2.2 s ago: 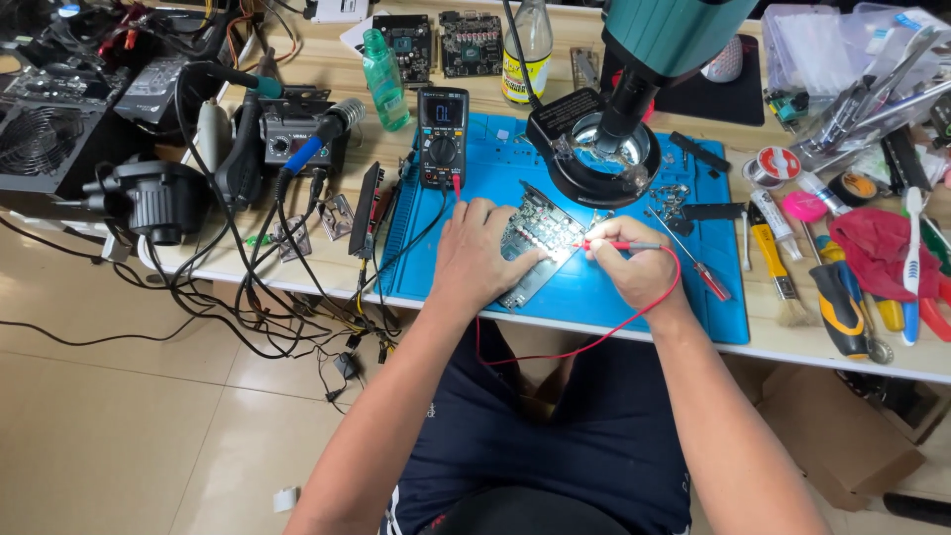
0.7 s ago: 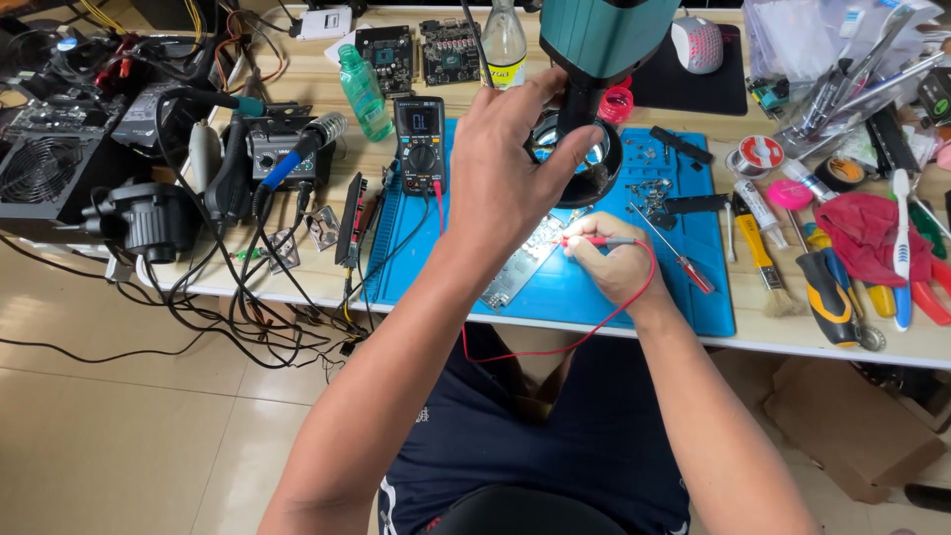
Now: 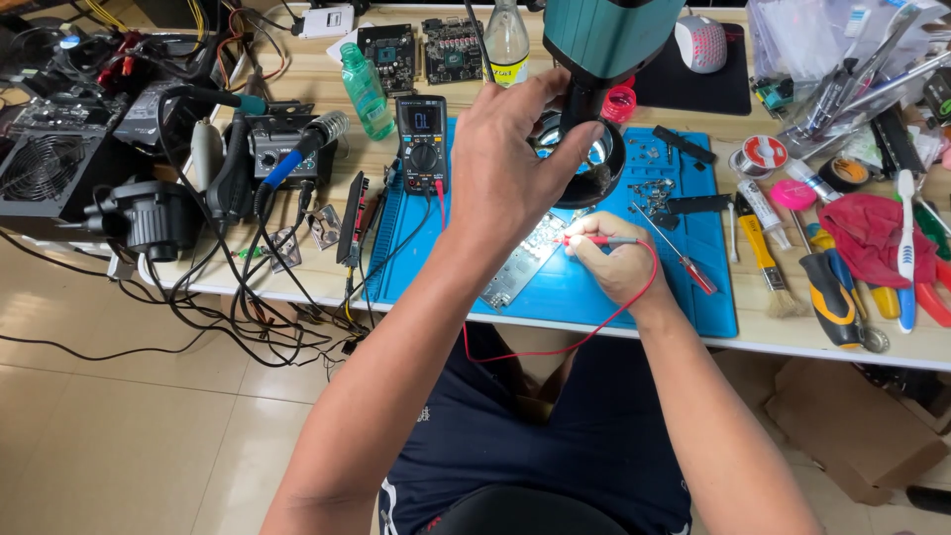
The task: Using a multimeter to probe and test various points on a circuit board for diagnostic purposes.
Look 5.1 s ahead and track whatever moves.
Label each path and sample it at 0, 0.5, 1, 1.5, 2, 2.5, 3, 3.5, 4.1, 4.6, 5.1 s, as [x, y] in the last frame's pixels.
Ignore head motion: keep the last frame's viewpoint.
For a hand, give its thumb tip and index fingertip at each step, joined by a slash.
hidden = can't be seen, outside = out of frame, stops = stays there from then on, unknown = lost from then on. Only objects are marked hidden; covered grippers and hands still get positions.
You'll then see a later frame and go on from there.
graphics card circuit board: [523, 256] [523, 256] [523, 256] [523, 256] [505, 245] stops
left hand: [598, 129]/[569, 78] [594, 128]/[570, 79] [595, 137]/[567, 70] [513, 256]/[470, 216] [529, 293]/[481, 227] stops

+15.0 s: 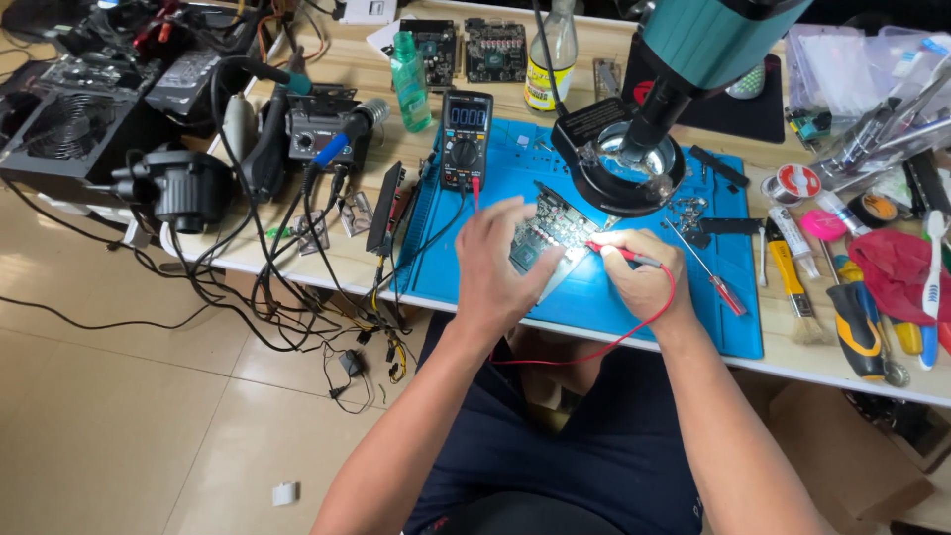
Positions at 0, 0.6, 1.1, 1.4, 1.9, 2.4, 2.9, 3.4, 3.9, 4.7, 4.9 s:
red multimeter probe: [626, 254] [626, 254] [627, 252] [626, 251] [626, 253] [626, 252] [625, 252] [629, 255] [628, 251] [627, 252] [658, 239]
left hand: [564, 250]/[537, 208] [673, 142]/[657, 85] [677, 145]/[649, 92] [668, 143]/[649, 88] [665, 144]/[645, 87] [666, 142]/[649, 88] [667, 140]/[654, 87] [637, 179]/[584, 88] [565, 296]/[524, 213] [565, 286]/[520, 222] [564, 277]/[524, 235]
right hand: [603, 246]/[597, 243] [610, 246]/[601, 245] [610, 246]/[601, 245] [612, 246]/[601, 245] [611, 246]/[600, 246] [612, 247]/[600, 247] [609, 246]/[601, 245] [612, 249]/[610, 258] [607, 245]/[598, 238] [609, 242]/[600, 237] [640, 224]/[630, 217]

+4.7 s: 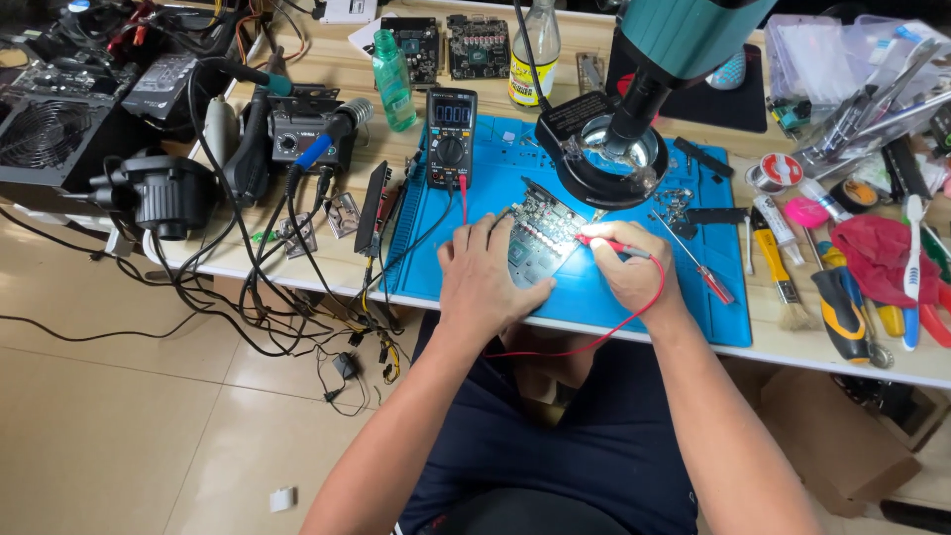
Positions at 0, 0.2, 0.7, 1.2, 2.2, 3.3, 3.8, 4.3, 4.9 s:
graphics card circuit board: [533, 242] [536, 239] [522, 218] [548, 267] stops
red multimeter probe: [614, 245] [643, 231] [665, 231] [632, 242] [595, 262] [614, 249] stops
left hand: [554, 280]/[508, 219] [552, 272]/[511, 231] [496, 196]/[491, 203] [508, 236]/[517, 235] [642, 136]/[622, 86] [641, 135]/[619, 94] [647, 139]/[614, 91] [641, 135]/[620, 87] [638, 134]/[621, 87]
right hand: [596, 236]/[586, 231] [625, 217]/[616, 210] [653, 211]/[648, 189] [600, 229]/[594, 213] [556, 273]/[568, 228] [595, 243]/[590, 221] [608, 245]/[591, 218] stops

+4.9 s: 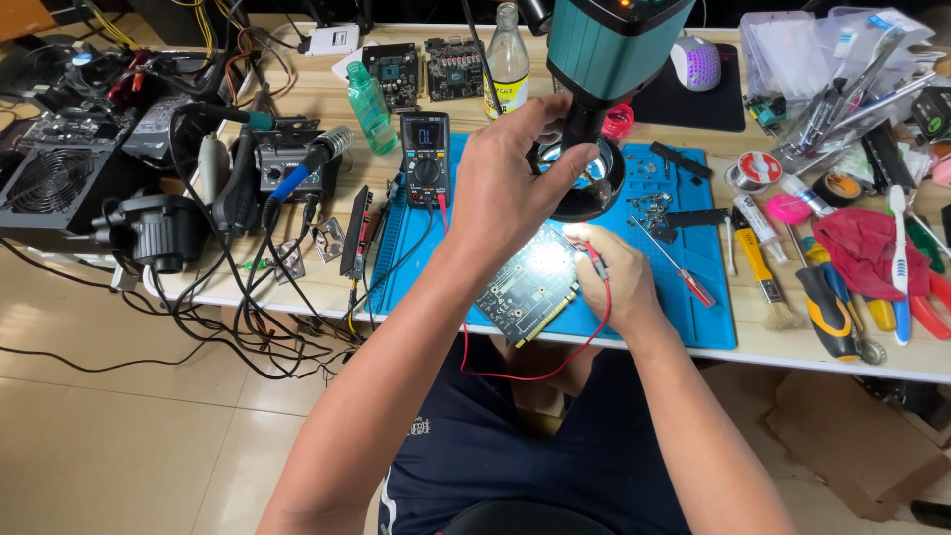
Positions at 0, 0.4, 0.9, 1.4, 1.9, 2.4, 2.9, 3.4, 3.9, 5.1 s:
left hand: [591, 151]/[571, 107] [592, 159]/[567, 99] [537, 321]/[492, 245] [546, 349]/[504, 255] [542, 345]/[502, 262] stops
right hand: [584, 256]/[571, 230] [585, 257]/[569, 231] [571, 251]/[566, 239] [556, 250]/[555, 247] [564, 251]/[560, 249] stops

